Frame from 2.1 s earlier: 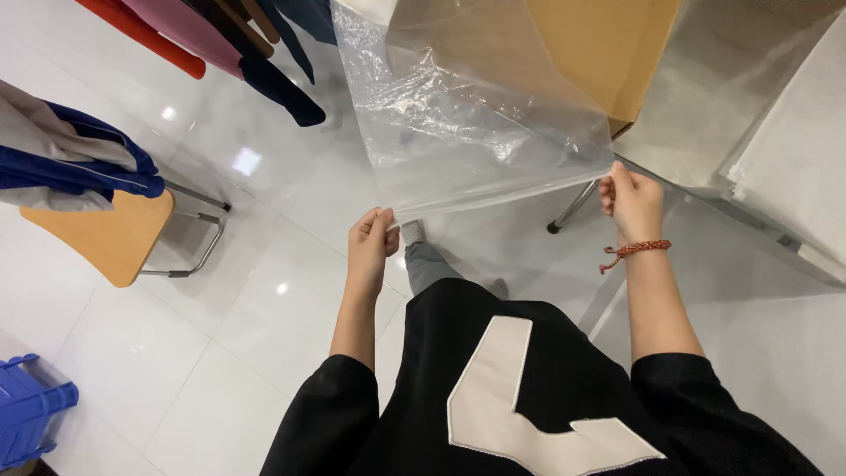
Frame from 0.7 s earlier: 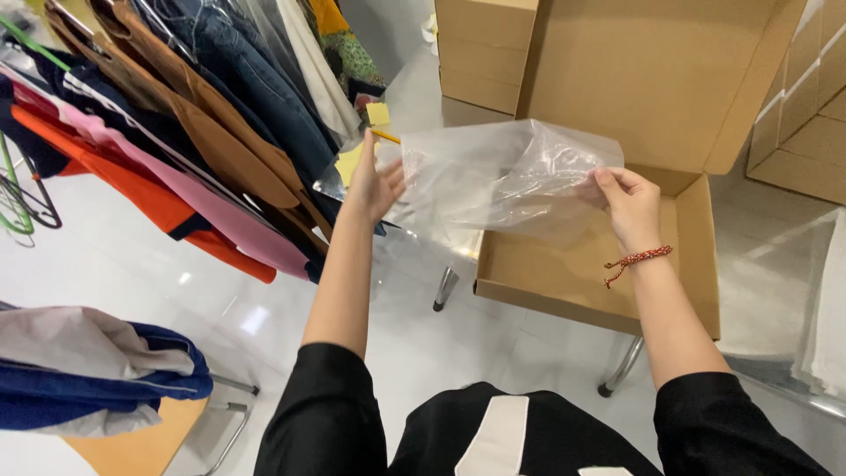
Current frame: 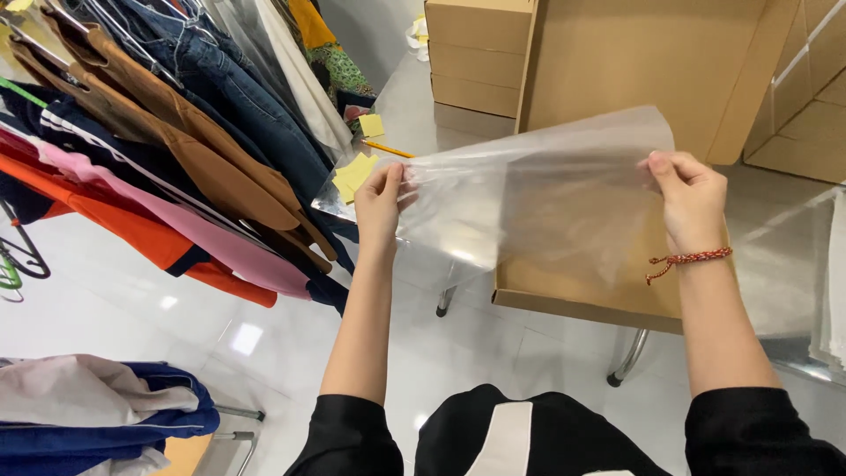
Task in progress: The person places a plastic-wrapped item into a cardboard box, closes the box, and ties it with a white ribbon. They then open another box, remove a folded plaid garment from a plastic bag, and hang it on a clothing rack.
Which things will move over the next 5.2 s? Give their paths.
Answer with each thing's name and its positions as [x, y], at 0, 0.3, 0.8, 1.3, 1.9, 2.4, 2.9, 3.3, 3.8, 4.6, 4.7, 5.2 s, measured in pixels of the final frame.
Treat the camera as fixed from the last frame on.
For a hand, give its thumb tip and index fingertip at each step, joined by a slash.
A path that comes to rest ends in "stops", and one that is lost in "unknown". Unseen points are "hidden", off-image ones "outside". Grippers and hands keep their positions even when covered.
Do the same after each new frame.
clear plastic bag: [529, 192] [514, 214] [509, 233] [505, 244] [499, 234] [499, 234] [599, 220] outside outside outside outside outside
left hand: [398, 167]/[409, 169] [354, 164]/[371, 177] [402, 187]/[398, 167] [412, 222]/[402, 213] [410, 251]/[415, 258] [408, 255]/[403, 253] [471, 220]/[482, 211] [761, 255]/[748, 240] outside/[843, 258] outside/[841, 255] outside/[830, 252] outside
right hand: [653, 154]/[641, 167] [678, 141]/[663, 161] [623, 169]/[616, 160] [583, 203]/[585, 195] [584, 228]/[584, 230] [578, 246]/[580, 251] [679, 273]/[684, 263] outside outside outside outside outside

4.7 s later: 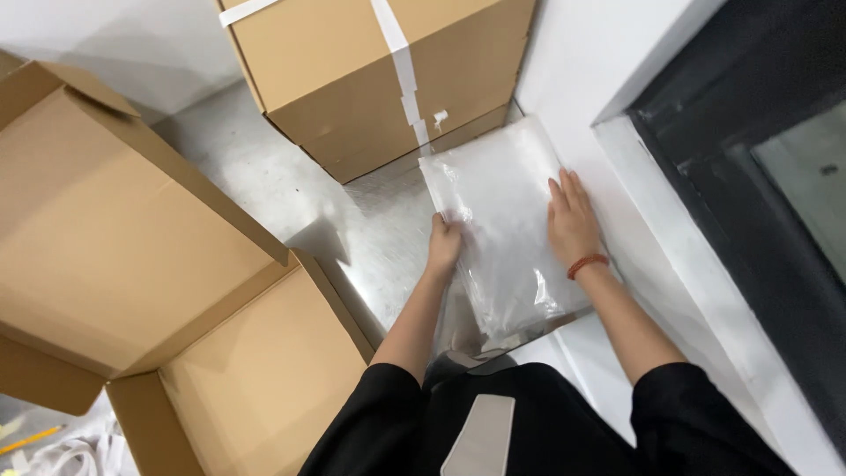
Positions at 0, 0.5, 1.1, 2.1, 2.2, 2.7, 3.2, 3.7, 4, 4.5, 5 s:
clear plastic bag: [502, 227] [511, 224] [512, 226] [508, 223] [509, 223] [512, 218] [512, 217] [513, 214] [519, 223] stops
left hand: [459, 225]/[451, 216] [456, 197]/[434, 182] [546, 194]/[550, 169] [504, 166]/[512, 142] [506, 165]/[510, 140] [509, 164]/[514, 140] [508, 164]/[518, 141] [464, 176]/[463, 151] [434, 213]/[412, 202] [475, 246]/[459, 241] [215, 407]/[217, 388]
right hand: [553, 203]/[550, 180] [522, 215]/[536, 186] [525, 219]/[537, 187] [506, 176]/[514, 147] [510, 185]/[516, 158] [470, 257]/[512, 210] [476, 308]/[513, 246] [476, 310]/[515, 249] [474, 302]/[495, 256] [484, 304]/[481, 289] [331, 288]/[313, 273]

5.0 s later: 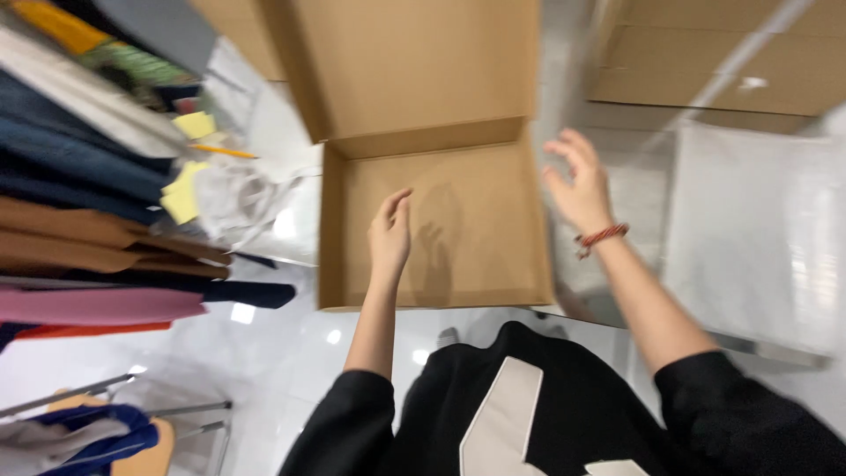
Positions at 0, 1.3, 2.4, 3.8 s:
plain cardboard mailer box: [434, 212] [431, 182] [427, 185] [353, 168]
left hand: [404, 201]/[409, 189] [305, 206]/[294, 184] [328, 231]/[323, 229] [194, 192]/[212, 144]
right hand: [547, 171]/[545, 147] [543, 207]/[533, 195] [519, 218]/[543, 221] [626, 200]/[647, 128]

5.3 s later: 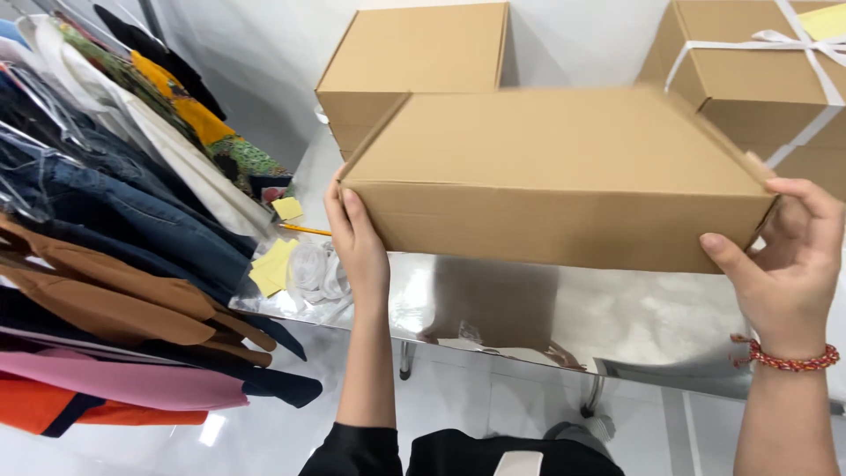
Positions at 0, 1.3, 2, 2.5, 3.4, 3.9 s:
plain cardboard mailer box: [549, 178] [410, 42] [423, 98] stops
cardboard gift box: [760, 59] [760, 59] [760, 59] [760, 59] [828, 61] [794, 69]
yellow paper note: [825, 21] [825, 21] [825, 21] [825, 21] [845, 13] [835, 18]
white gift ribbon: [804, 44] [804, 44] [804, 44] [804, 44] [816, 36] [787, 50]
left hand: [345, 192]/[345, 168] [406, 110]/[373, 84] [536, 171]/[535, 157] [698, 174]/[700, 178] [721, 128]/[702, 135] [671, 116]/[641, 134]
right hand: [707, 238]/[773, 186] [473, 62]/[494, 32] [617, 152]/[646, 119] [839, 189]/[837, 180] outside outside

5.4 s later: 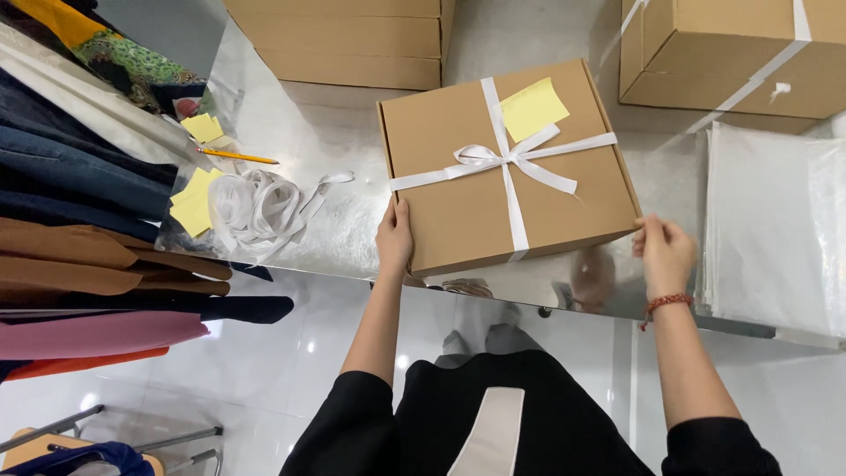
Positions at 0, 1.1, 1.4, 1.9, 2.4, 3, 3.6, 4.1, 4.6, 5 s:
yellow paper note: [533, 108] [397, 112] [279, 158] [161, 193] [205, 194] [202, 194] [219, 196] [216, 198] [227, 198] [224, 198]
left hand: [400, 202]/[398, 193] [388, 137]/[398, 131] [274, 183]/[274, 181] [128, 202]/[131, 192] [199, 204]/[200, 196] [198, 206]/[199, 199] [222, 209]/[214, 200] [209, 208]/[210, 197] [229, 210]/[224, 202] [223, 209]/[219, 205]
right hand: [648, 218]/[635, 226] [418, 128]/[409, 124] [268, 216]/[260, 196] [227, 211]/[215, 206] [217, 204]/[211, 201] stops

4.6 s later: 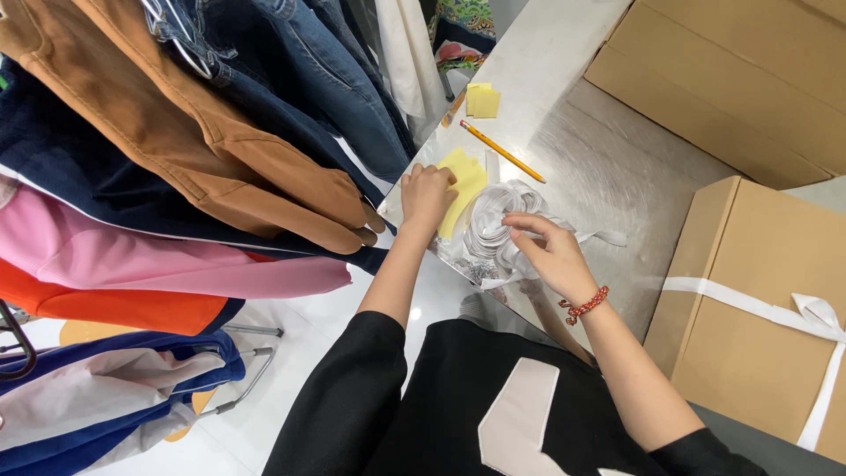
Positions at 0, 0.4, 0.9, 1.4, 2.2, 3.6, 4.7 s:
yellow paper note: [460, 182] [461, 183] [463, 179] [443, 178] stops
white gift ribbon: [825, 325] [825, 325] [825, 325] [825, 325] [801, 304] [810, 319] [721, 394]
left hand: [454, 195]/[452, 183] [451, 193]/[449, 186] [454, 176]/[451, 158] [654, 243]/[667, 235] [773, 375]/[779, 347] outside/[829, 397] [750, 380]/[738, 344]
right hand: [513, 234]/[502, 221] [513, 231]/[502, 219] [527, 230]/[518, 217] [740, 303]/[736, 289] [819, 394]/outside outside outside

